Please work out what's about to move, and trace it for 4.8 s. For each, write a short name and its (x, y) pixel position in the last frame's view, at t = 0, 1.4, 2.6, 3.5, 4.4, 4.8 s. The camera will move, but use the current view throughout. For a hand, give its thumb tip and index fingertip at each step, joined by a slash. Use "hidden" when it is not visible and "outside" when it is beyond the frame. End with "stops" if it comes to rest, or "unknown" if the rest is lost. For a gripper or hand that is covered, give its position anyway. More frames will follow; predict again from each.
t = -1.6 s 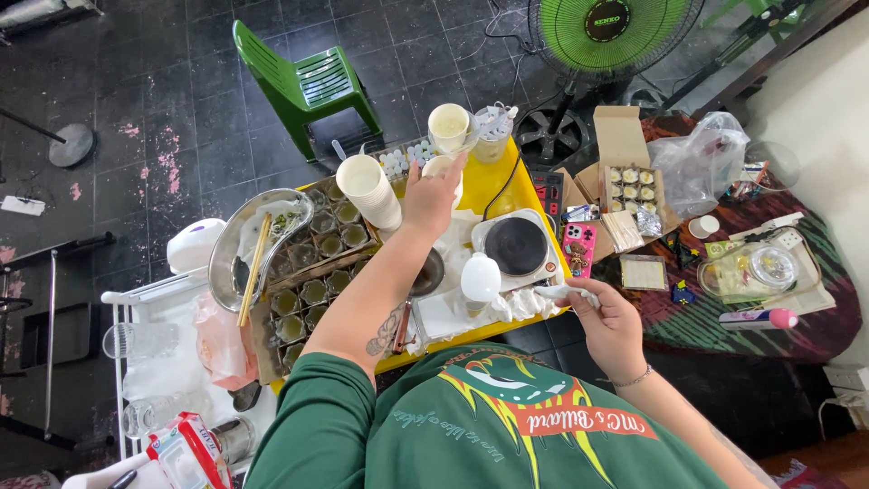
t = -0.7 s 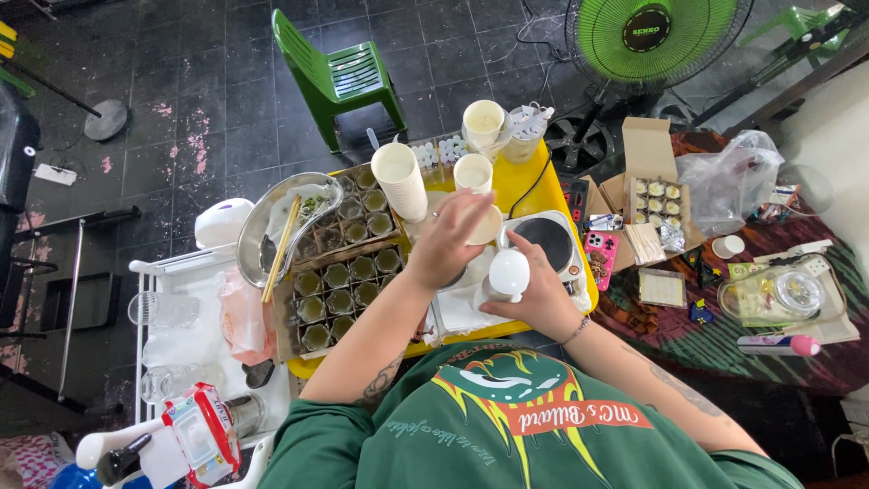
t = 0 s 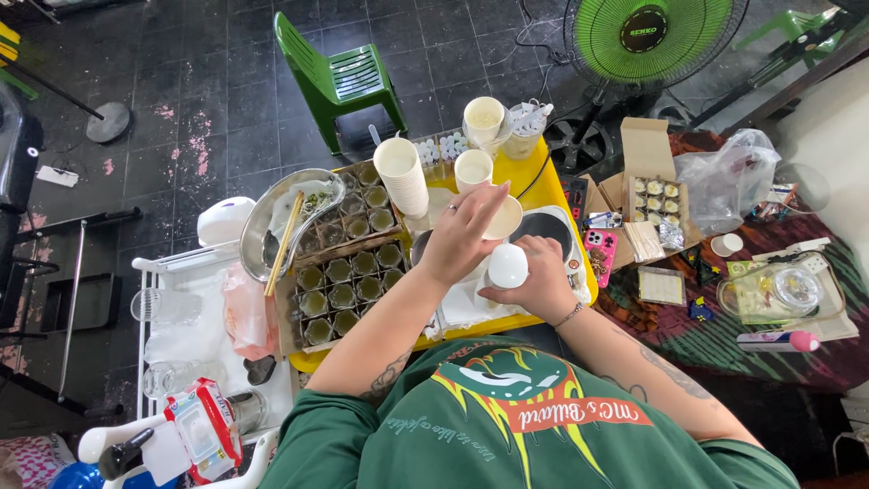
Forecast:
white paper cup: (498, 217) (478, 304) (466, 297) (462, 289) (466, 270) (484, 281)
left hand: (503, 241)/(506, 188) (503, 328)/(484, 278) (448, 259)/(470, 264) (474, 332)/(464, 281) (452, 278)/(452, 244) (457, 275)/(480, 251)
right hand: (486, 297)/(503, 262) (514, 318)/(491, 312) (482, 376)/(457, 323) (482, 341)/(467, 314) (474, 339)/(458, 296) (497, 326)/(489, 310)

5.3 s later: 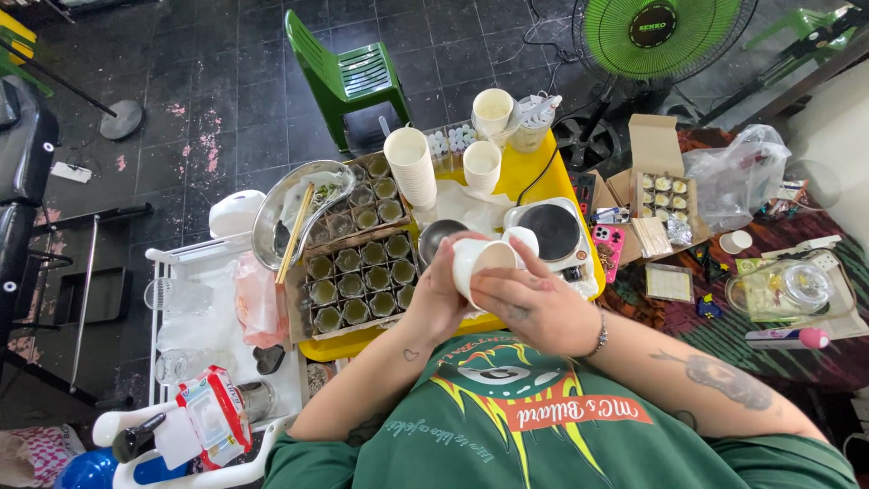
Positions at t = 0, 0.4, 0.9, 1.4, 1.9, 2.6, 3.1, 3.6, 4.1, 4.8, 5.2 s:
white paper cup: (482, 270) (483, 256) (485, 280) (469, 281) (483, 307) (501, 264) (504, 281) (454, 211) (407, 151) (394, 157) (394, 157)
crumpled white tissue: hidden hidden hidden hidden hidden (473, 296) (467, 252) (535, 284) (600, 292) (552, 292) (531, 304)
left hand: (441, 242)/(476, 241) (478, 290)/(461, 235) (455, 254)/(503, 273) (444, 252)/(477, 281) (454, 294)/(464, 254) (491, 305)/(498, 283) (497, 316)/(493, 310) (449, 254)/(450, 253) (409, 174)/(419, 159) (416, 207)/(399, 179) (307, 263)/(299, 252)
right hand: (500, 310)/(472, 295) (498, 289)/(482, 281) (511, 308)/(498, 305) (501, 314)/(476, 304) (510, 342)/(496, 314) (507, 307)/(485, 298) (527, 289)/(487, 252) (548, 285)/(527, 275) (599, 296)/(607, 284) (533, 305)/(539, 295) (531, 313)/(530, 308)

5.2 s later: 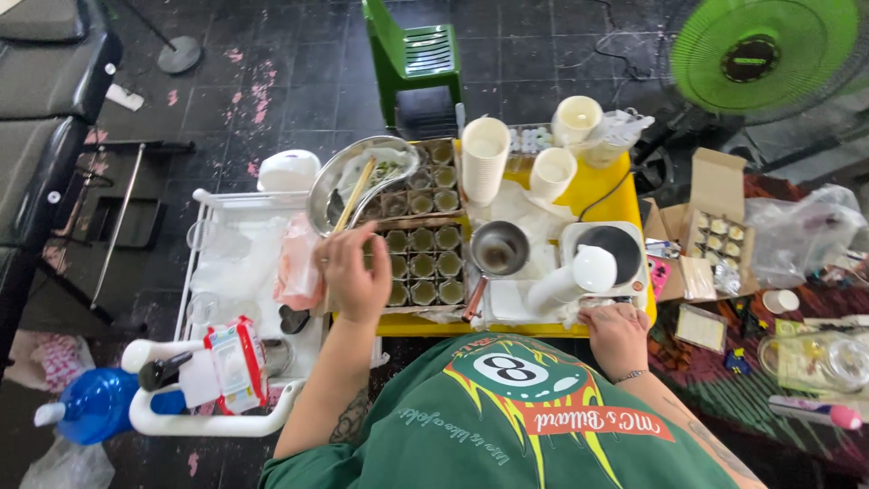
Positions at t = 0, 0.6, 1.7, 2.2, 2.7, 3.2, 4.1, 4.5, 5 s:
white paper cup: (554, 168) (554, 168) (554, 168) (554, 168) (554, 168) (550, 168) (563, 144) (563, 191) (602, 207)
crumpled white tissue: (587, 311) (578, 311) (602, 296) hidden hidden hidden hidden hidden hidden
white tissue sheet: hidden hidden (342, 253) (564, 335) (645, 350) (646, 342) (636, 337) (617, 321) (562, 301)
left hand: (378, 238)/(373, 226) (292, 276)/(289, 273) (308, 247)/(312, 218) (567, 317)/(562, 316) (541, 202)/(544, 199) (542, 186)/(541, 186) (561, 169)/(560, 166) (568, 215)/(564, 208) (598, 237)/(615, 197)
right hand: (583, 320)/(583, 314) (573, 322)/(588, 312) (576, 329)/(583, 328) (594, 339)/(585, 323) (694, 328)/(681, 317) (666, 307)/(651, 308) (649, 307)/(635, 306) (609, 305)/(632, 287) (615, 283)/(595, 234)

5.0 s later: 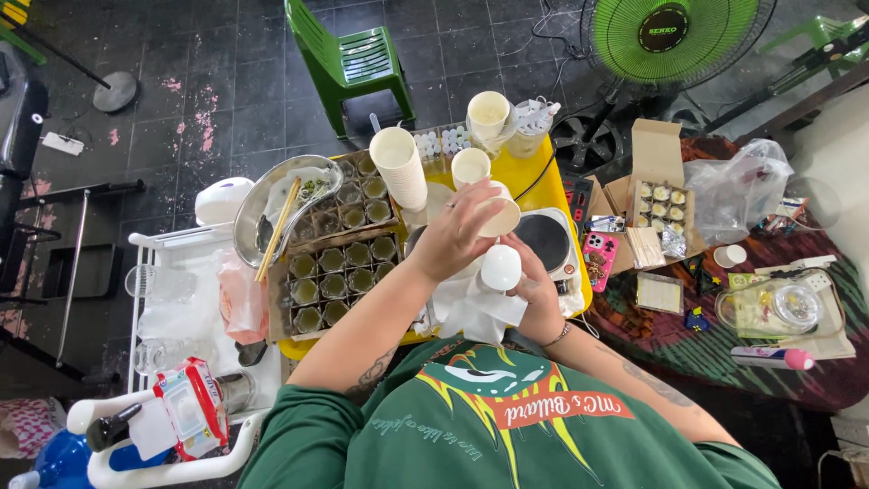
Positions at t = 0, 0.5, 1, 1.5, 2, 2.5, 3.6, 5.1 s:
white paper cup: (494, 213) (488, 208) (498, 210) (493, 206) (479, 234) (506, 288) (474, 279) (483, 309)
white tissue sheet: (477, 307) (473, 306) (475, 304) (477, 305) (561, 279) (539, 291) (492, 311) hidden
left hand: (501, 241)/(502, 203) (491, 232)/(488, 182) (495, 233)/(500, 198) (489, 230)/(492, 187) (498, 267)/(450, 194) (530, 320)/(513, 250) (484, 296)/(467, 241) (469, 257)/(499, 273)
right hand: (524, 285)/(504, 238) (482, 297)/(482, 274) (484, 295)/(483, 275) (487, 297)/(484, 265) (577, 244)/(584, 247) (536, 287)/(545, 285) (486, 351)/(488, 279) (519, 321)/(488, 317)

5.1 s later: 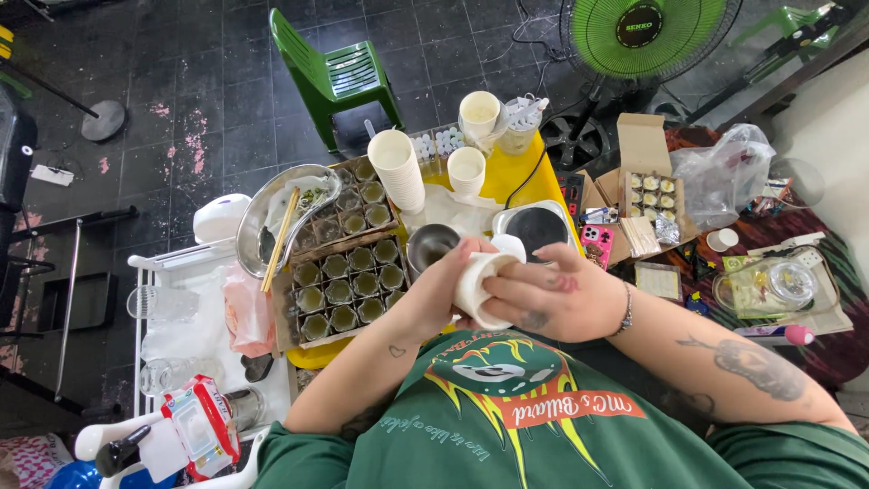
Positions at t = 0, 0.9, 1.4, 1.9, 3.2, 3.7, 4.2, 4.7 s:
white paper cup: (482, 288) (491, 242) (504, 247) (484, 293) (517, 276) (526, 290) (519, 272) (498, 267)
white tissue sheet: hidden (512, 269) (506, 291) (498, 328) (553, 268) (521, 248) (515, 227) (493, 292)
left hand: (465, 244)/(495, 259) (481, 264)/(477, 224) (482, 287)/(498, 270) (470, 255)/(506, 283) (506, 312)/(506, 295) (507, 328)/(518, 314) (502, 305)/(504, 294) (480, 263)/(496, 252)
right hand: (518, 303)/(487, 300) (505, 270)/(501, 259) (514, 282)/(506, 267) (512, 314)/(484, 315) (552, 292)/(566, 285) (542, 258)/(524, 246) (542, 234)/(517, 232) (520, 302)/(497, 292)

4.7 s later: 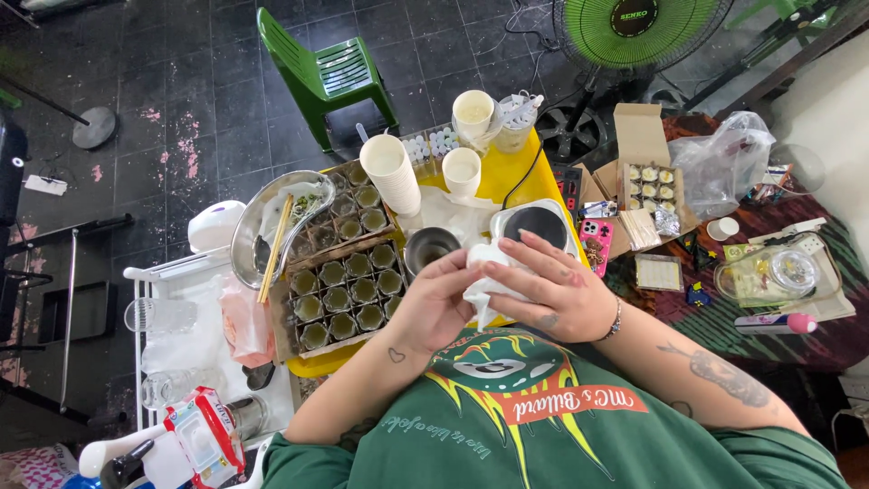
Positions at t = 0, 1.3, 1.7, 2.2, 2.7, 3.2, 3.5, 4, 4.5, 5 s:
white paper cup: (492, 268) (387, 152) stops
white paper cup: (462, 168) (463, 167) (465, 162) (477, 181) (483, 210) (483, 209) (462, 209) (487, 271) (496, 275) (492, 287)
white tissue sheet: (486, 295) (569, 275) (577, 277) (545, 296) (541, 284) (536, 272) (533, 265) (516, 280) (522, 261) hidden
left hand: (472, 266)/(488, 253) (459, 190)/(471, 173) (468, 185)/(464, 183) (478, 204)/(476, 197) (482, 225)/(473, 193) (484, 227)/(474, 186) (472, 227)/(447, 182) (504, 302)/(494, 232) (512, 304)/(494, 258) (486, 266)/(500, 250)
right hand: (513, 304)/(489, 296) (586, 289)/(578, 273) (591, 291)/(583, 273) (536, 305)/(546, 283) (477, 294)/(488, 237) (480, 294)/(490, 240) (515, 285)/(516, 233) (535, 284)/(520, 283) (518, 277)/(497, 262) (525, 332)/(514, 321)

